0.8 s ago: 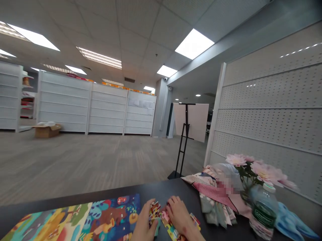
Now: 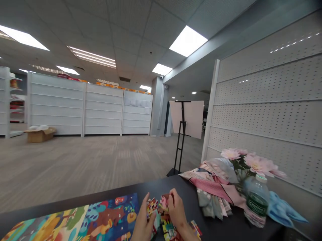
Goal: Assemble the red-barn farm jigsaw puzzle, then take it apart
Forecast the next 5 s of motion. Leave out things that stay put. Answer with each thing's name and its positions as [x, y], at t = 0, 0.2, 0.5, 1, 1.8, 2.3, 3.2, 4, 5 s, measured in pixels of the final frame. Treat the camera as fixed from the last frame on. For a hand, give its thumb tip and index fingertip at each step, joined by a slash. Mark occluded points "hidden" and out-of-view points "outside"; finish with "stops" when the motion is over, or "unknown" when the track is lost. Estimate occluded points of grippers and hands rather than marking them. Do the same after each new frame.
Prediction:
bunch of loose jigsaw pieces: [152, 210] [154, 211] [154, 207] [153, 210] [153, 208] [155, 211] [156, 215] [157, 215] [158, 219]
partly assembled red-barn farm puzzle: [172, 225] [175, 228] [188, 230] [188, 230] [171, 228] [171, 233] [178, 240] [195, 240] outside
left hand: [152, 211]/[148, 195] [155, 212]/[152, 198] [150, 205]/[148, 196] [153, 209]/[149, 196] [155, 215]/[156, 205] [155, 220]/[157, 201] [153, 226]/[157, 202] [159, 223]/[158, 203] [155, 232]/[163, 206]
right hand: [170, 195]/[169, 199] [168, 195]/[167, 198] [164, 195]/[160, 195] [158, 201]/[155, 201] [163, 206]/[162, 198] [166, 213]/[169, 210] outside/[170, 231] [165, 228]/[163, 217] outside/[177, 225]

